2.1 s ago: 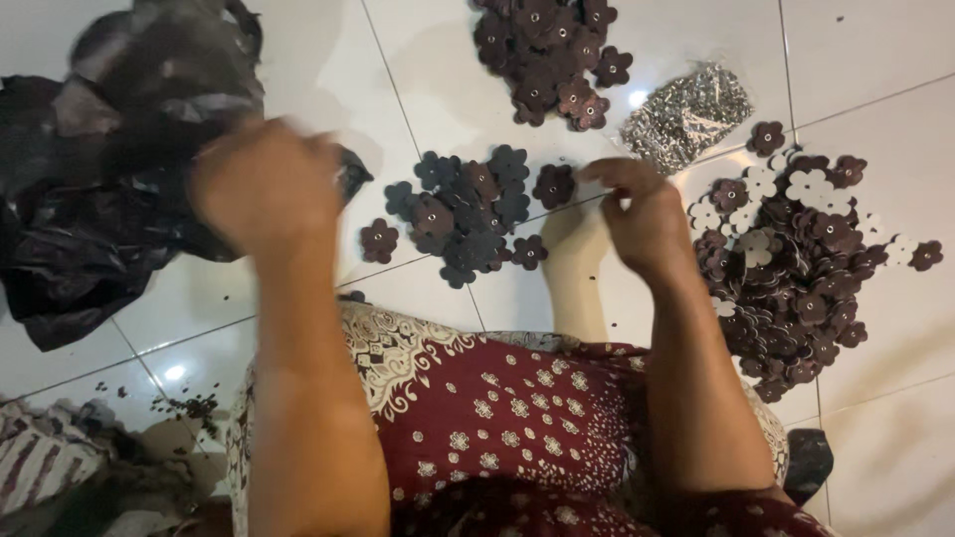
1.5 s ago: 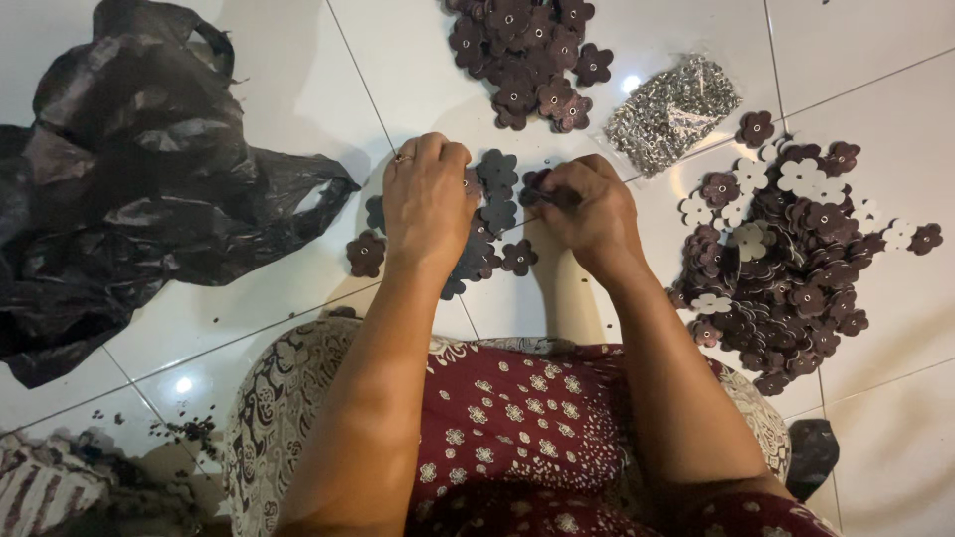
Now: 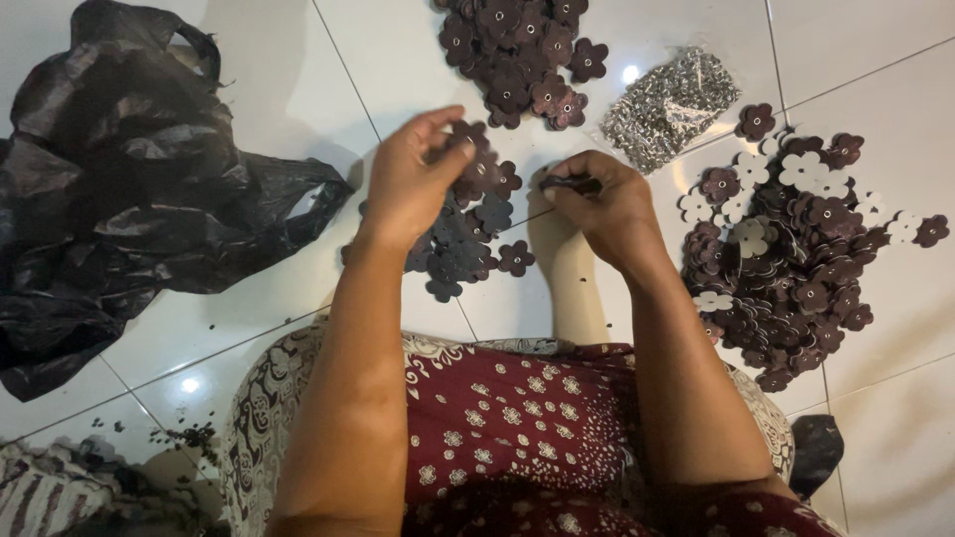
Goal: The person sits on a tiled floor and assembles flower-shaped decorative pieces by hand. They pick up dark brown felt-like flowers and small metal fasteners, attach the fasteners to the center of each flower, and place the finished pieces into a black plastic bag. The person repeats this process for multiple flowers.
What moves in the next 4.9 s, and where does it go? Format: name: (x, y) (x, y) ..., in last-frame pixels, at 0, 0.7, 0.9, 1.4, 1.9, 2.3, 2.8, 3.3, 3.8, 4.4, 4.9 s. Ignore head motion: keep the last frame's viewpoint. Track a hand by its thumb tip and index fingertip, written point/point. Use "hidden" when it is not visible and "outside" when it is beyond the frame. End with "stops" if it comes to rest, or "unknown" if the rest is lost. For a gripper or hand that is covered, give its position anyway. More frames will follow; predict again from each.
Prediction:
dark brown flower piece: (571, 183) (524, 150) stops
dark brown flower piece: (469, 140) (437, 118) (450, 106) (447, 86) stops
dark brown flower piece: (477, 175) (477, 175) (477, 175) (477, 175) (462, 148) (462, 116) stops
dark brown flower piece: hidden (501, 217) (496, 218) (548, 176) (518, 186) (539, 175) stops
dark brown flower piece: hidden hidden hidden hidden hidden hidden hidden hidden hidden (523, 224) (514, 247)
left hand: (486, 129)/(477, 82) (450, 93)/(452, 71) (457, 82)/(439, 41) (484, 190)/(466, 160) (482, 138)/(460, 120) (452, 173)/(426, 148) (533, 193)/(529, 178) (313, 249)/(269, 227) (394, 242)/(370, 228) (534, 234)/(515, 206) (515, 248)/(512, 230)
right hand: (543, 185)/(546, 170) (504, 229)/(494, 194) (507, 238)/(487, 202) (546, 169)/(544, 160) (532, 181)/(528, 165) (501, 231)/(499, 211) (510, 202)/(513, 189) (441, 259)/(417, 217) (495, 278)/(475, 246) (556, 195)/(548, 189) (539, 204)/(532, 201)

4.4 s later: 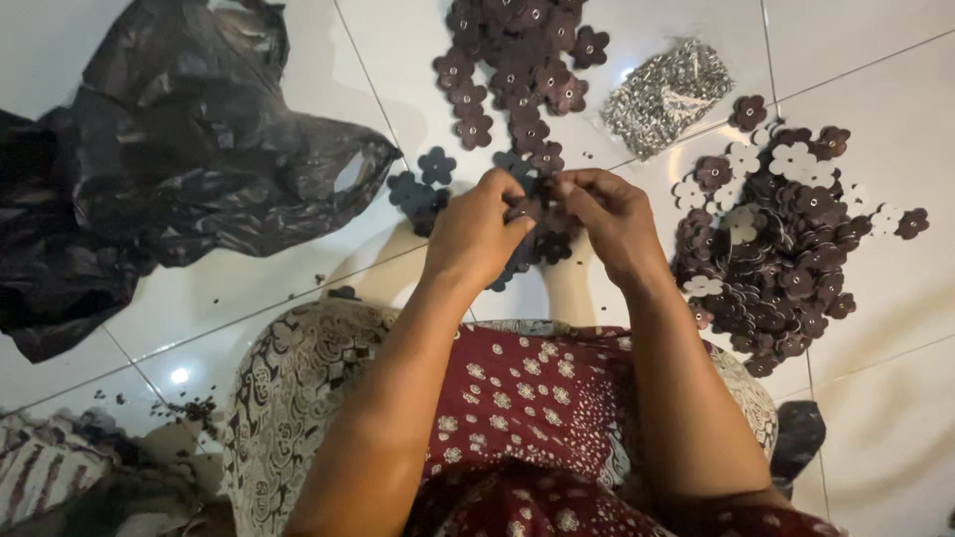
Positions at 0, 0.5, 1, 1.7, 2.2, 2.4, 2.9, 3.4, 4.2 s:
dark brown flower piece: (522, 209) (513, 231) (531, 192) (532, 197) (523, 182) (458, 88) stops
left hand: (533, 220)/(514, 192) (514, 232)/(511, 214) (533, 185)/(529, 175) (538, 179)/(539, 181) (526, 169)/(519, 164) (474, 126)/(427, 88) (511, 234)/(494, 205) (515, 174)/(525, 148) (522, 187)/(501, 157)
right hand: (554, 181)/(547, 176) (538, 190)/(531, 187) (534, 200)/(532, 183) (542, 199)/(530, 184) (542, 190)/(533, 170) (555, 183)/(548, 163) (531, 199)/(532, 180) (598, 161)/(599, 145) (617, 135)/(621, 91)

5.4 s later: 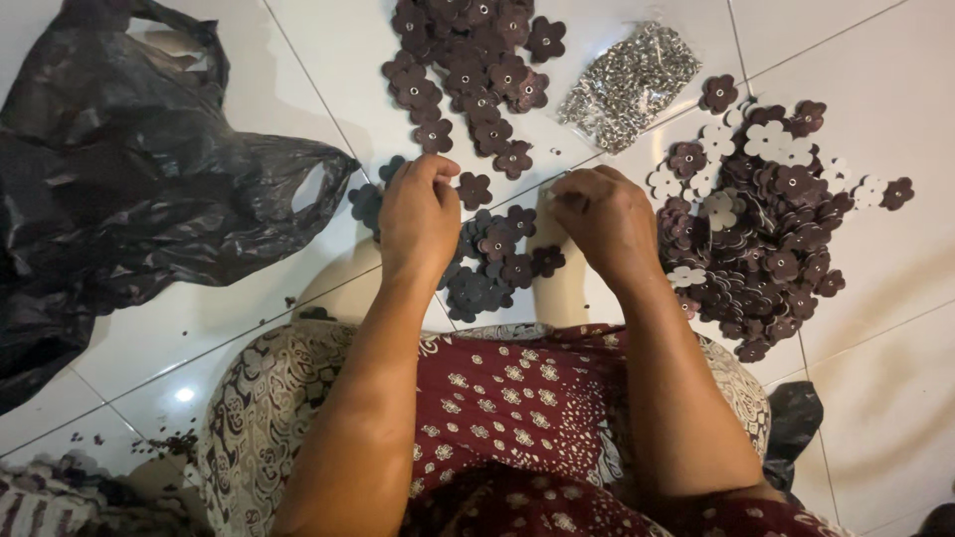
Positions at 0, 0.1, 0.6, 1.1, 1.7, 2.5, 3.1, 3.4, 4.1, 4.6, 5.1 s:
dark brown flower piece: (473, 189) (473, 189) (476, 195) (459, 168) (499, 176) (515, 169) (525, 181) (521, 177) (431, 113) stops
dark gray flower piece: hidden hidden hidden hidden hidden hidden hidden hidden hidden (491, 236) (458, 155)
left hand: (447, 172)/(455, 159) (451, 169)/(454, 153) (483, 191)/(472, 168) (471, 158)/(461, 139) (495, 159)/(496, 135) (520, 175)/(522, 146) (519, 184)/(531, 154) (519, 178)/(527, 142) (474, 141)/(395, 73) (506, 253)/(495, 222) (464, 148)/(444, 130)
right hand: (550, 200)/(552, 182) (548, 198)/(550, 179) (542, 202)/(535, 188) (537, 211)/(533, 192) (516, 191)/(516, 184) (510, 186)/(513, 175) (515, 178)/(523, 155) (519, 179)/(522, 149) (565, 183)/(566, 170) (565, 183)/(572, 169) (492, 232)/(487, 191)

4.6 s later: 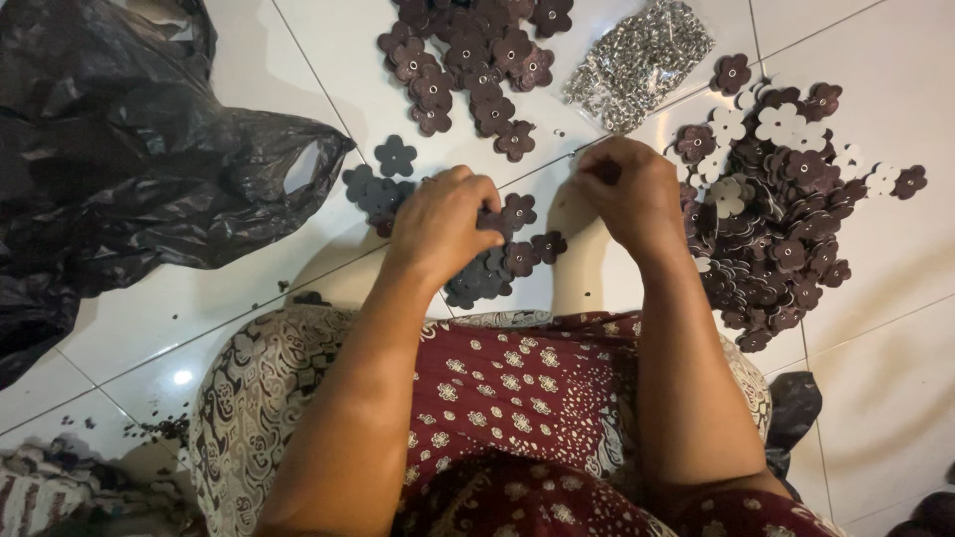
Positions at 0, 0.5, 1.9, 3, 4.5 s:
dark gray flower piece: (491, 221) (458, 137) (435, 119) stops
dark gray flower piece: hidden hidden (480, 211) (466, 171) (461, 188)
left hand: (505, 238)/(495, 207) (464, 128)/(443, 110) (493, 189)/(482, 166) (485, 157)/(472, 134) (455, 147)/(443, 124)
right hand: (568, 167)/(575, 153) (492, 217)/(487, 174) (521, 159)/(524, 123) (523, 160)/(518, 151) (522, 167)/(519, 156)

